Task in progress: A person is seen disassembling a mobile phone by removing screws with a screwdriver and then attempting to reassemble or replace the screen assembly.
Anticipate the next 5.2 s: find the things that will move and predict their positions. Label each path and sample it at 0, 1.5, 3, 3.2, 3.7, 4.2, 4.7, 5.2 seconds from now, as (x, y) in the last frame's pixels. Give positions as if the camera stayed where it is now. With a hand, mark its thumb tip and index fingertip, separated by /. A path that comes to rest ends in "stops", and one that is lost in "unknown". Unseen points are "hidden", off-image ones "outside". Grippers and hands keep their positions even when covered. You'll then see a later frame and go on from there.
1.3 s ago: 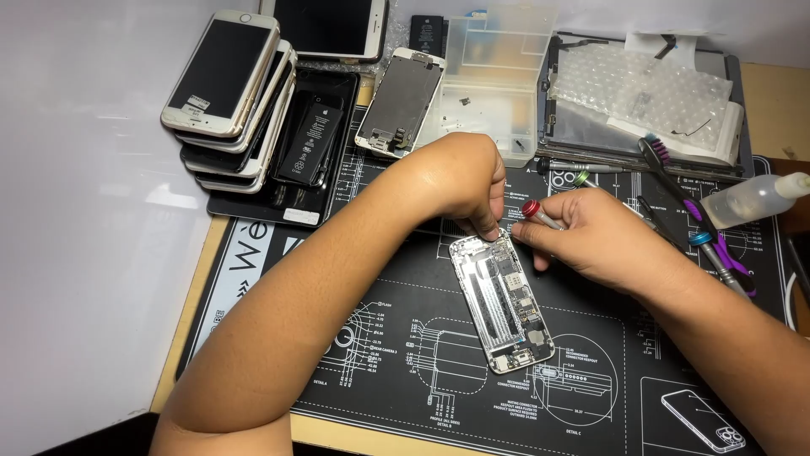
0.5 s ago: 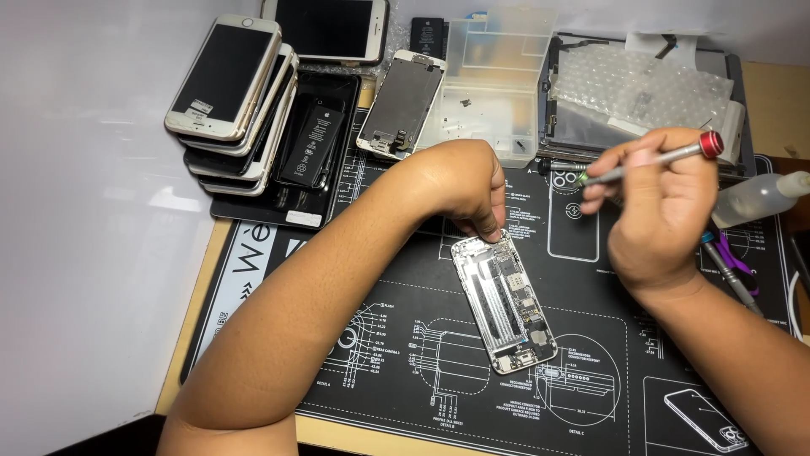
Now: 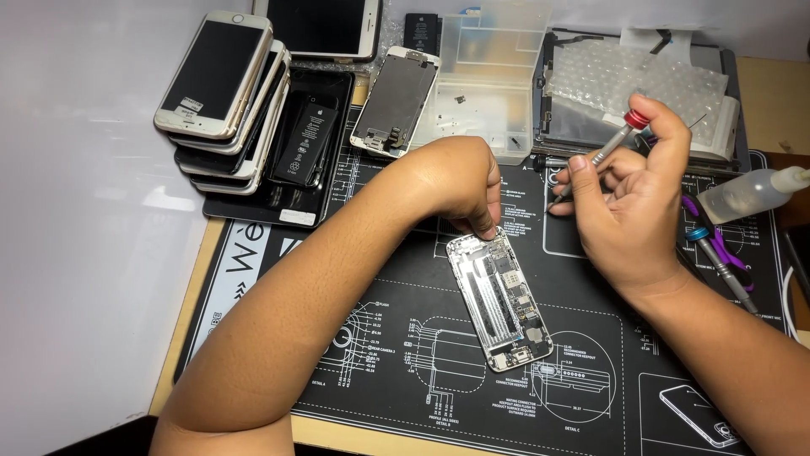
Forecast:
red-capped precision screwdriver: (600, 156) (590, 162) (528, 208) (530, 205) (525, 208) stops
right hand: (577, 161)/(630, 108) (559, 162)/(617, 113) (519, 217)/(553, 171) (506, 219)/(555, 167) (526, 217)/(550, 174) (510, 215)/(552, 180) (518, 214)/(551, 184) (518, 218)/(546, 175)

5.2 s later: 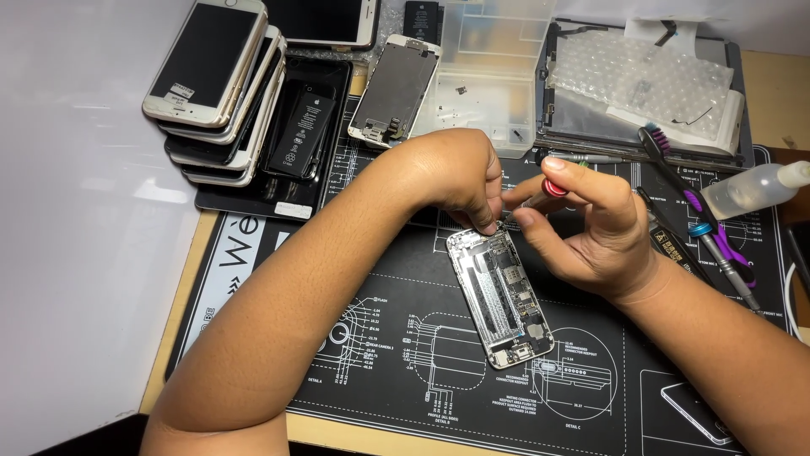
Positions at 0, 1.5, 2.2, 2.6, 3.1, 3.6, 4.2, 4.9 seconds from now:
red-capped precision screwdriver: (530, 204) (528, 200) (528, 194) (527, 206) (550, 196) (554, 195) (581, 188) (625, 156)
opened phone chassis: (500, 296) (500, 296) (500, 297) (501, 296) (501, 294) (500, 295) (501, 296) (482, 260)
left hand: (490, 238)/(491, 221) (489, 231)/(490, 222) (484, 232)/(490, 221) (484, 228)/(488, 222) (484, 216)/(488, 220) (487, 232)/(489, 222) (454, 206)/(454, 212) (548, 363)/(570, 281)
right hand: (522, 213)/(553, 168) (517, 211)/(552, 165) (515, 213)/(552, 157) (520, 216)/(551, 172) (535, 207)/(587, 155) (543, 205)/(593, 153) (567, 197)/(635, 148) (619, 164)/(619, 136)

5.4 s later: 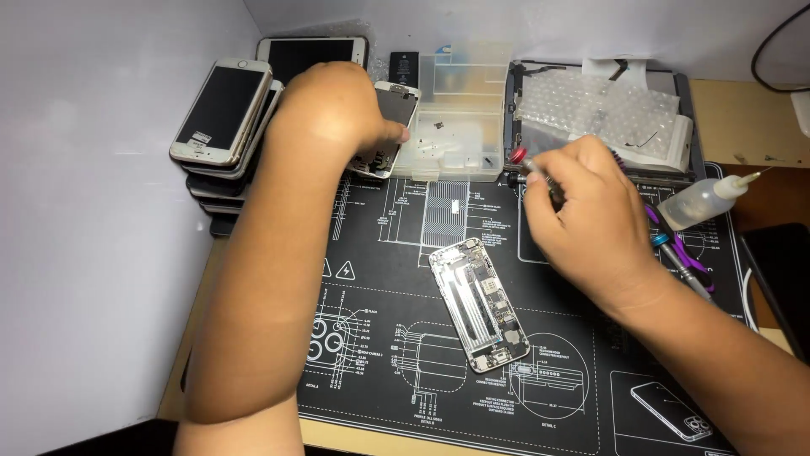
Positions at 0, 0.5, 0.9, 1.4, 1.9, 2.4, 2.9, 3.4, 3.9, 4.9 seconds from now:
red-capped precision screwdriver: (542, 176) (536, 229) (559, 147) (548, 145) (550, 143) (545, 149) (556, 144) (550, 148) (561, 143) (550, 163)
left hand: (410, 139)/(351, 122) (396, 155)/(363, 139) (413, 146)/(355, 130) (478, 144)/(487, 151) (470, 170)/(476, 164) (472, 172)/(478, 159) (475, 172)/(479, 160) (476, 174)/(478, 163) (482, 166)/(478, 162) (407, 247)/(407, 225)
right hand: (538, 179)/(533, 168) (547, 239)/(551, 238) (559, 153)/(566, 146) (551, 143)/(565, 136) (563, 130)/(570, 129) (558, 134)/(568, 132) (573, 131)/(583, 131) (563, 137)/(570, 140) (582, 133)/(590, 136) (554, 156)/(573, 156)

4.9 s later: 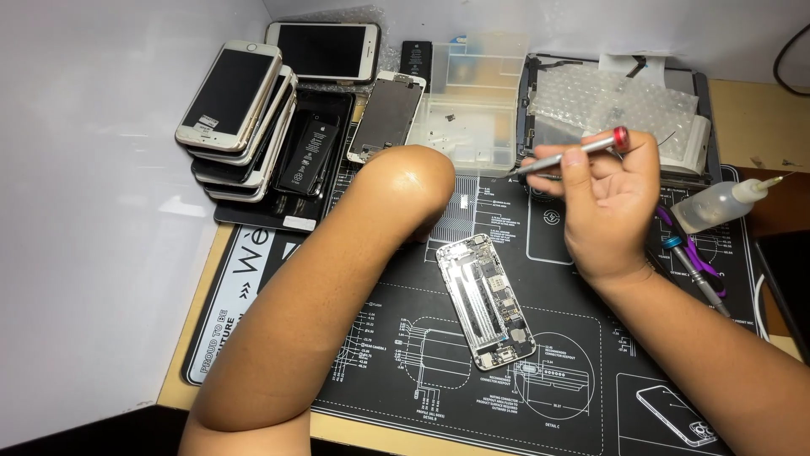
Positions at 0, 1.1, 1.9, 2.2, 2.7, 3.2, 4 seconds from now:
red-capped precision screwdriver: (566, 157) (504, 195) (513, 185) (520, 180) (534, 178) (579, 175) (502, 246)
small metal bracket: hidden hidden hidden hidden (492, 120) (523, 149) (463, 134)
left hand: (414, 239)/(414, 218) (437, 238)/(431, 196) (416, 240)/(413, 216) (448, 217)/(446, 208) (493, 108)/(496, 106) (507, 137)/(528, 128) (440, 118)/(468, 128)
right hand: (571, 150)/(590, 150) (509, 185)/(519, 170) (519, 180)/(534, 132) (526, 176)/(545, 127) (537, 173)/(561, 126) (581, 175)/(603, 158) (484, 243)/(470, 225)

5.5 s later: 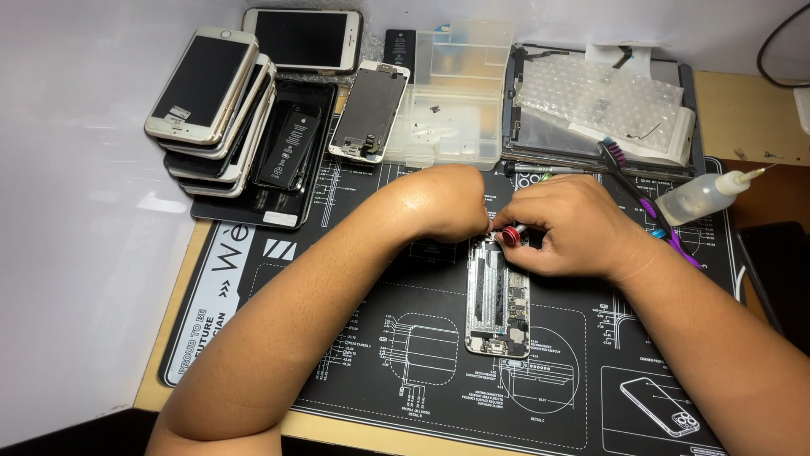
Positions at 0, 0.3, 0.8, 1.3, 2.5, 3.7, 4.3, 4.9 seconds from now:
red-capped precision screwdriver: (519, 232) (517, 233) (516, 232) (516, 232) (552, 155) (539, 165) (547, 182) (525, 201)
left hand: (484, 221)/(462, 227) (488, 223)/(468, 224) (488, 235)/(469, 222) (478, 233)/(460, 216) (455, 212)/(457, 208) (476, 223)/(472, 222) stops
right hand: (500, 241)/(502, 228) (501, 242)/(506, 227) (495, 243)/(503, 229) (500, 239)/(502, 230) (541, 150)/(556, 108) (533, 163)/(567, 106) (539, 183)/(575, 120) (516, 210)/(529, 153)

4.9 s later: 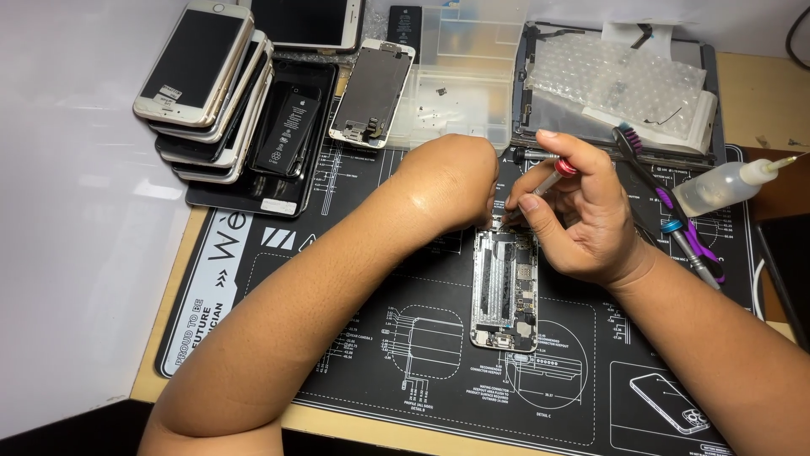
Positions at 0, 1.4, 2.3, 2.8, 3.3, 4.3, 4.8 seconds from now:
red-capped precision screwdriver: (537, 190) (510, 206) (511, 208) (513, 212) (515, 209) (495, 183) (487, 180)
left hand: (479, 216)/(477, 207) (475, 217)/(474, 207) (479, 217)/(470, 210) (479, 214)/(472, 214) (478, 217)/(477, 215) (395, 229)/(405, 199) (392, 234)/(413, 191)
right hand: (527, 200)/(543, 139) (501, 213)/(500, 186) (501, 213)/(499, 188) (507, 217)/(500, 189) (508, 207)/(510, 178) (491, 188)/(509, 141) (487, 184)/(505, 126)

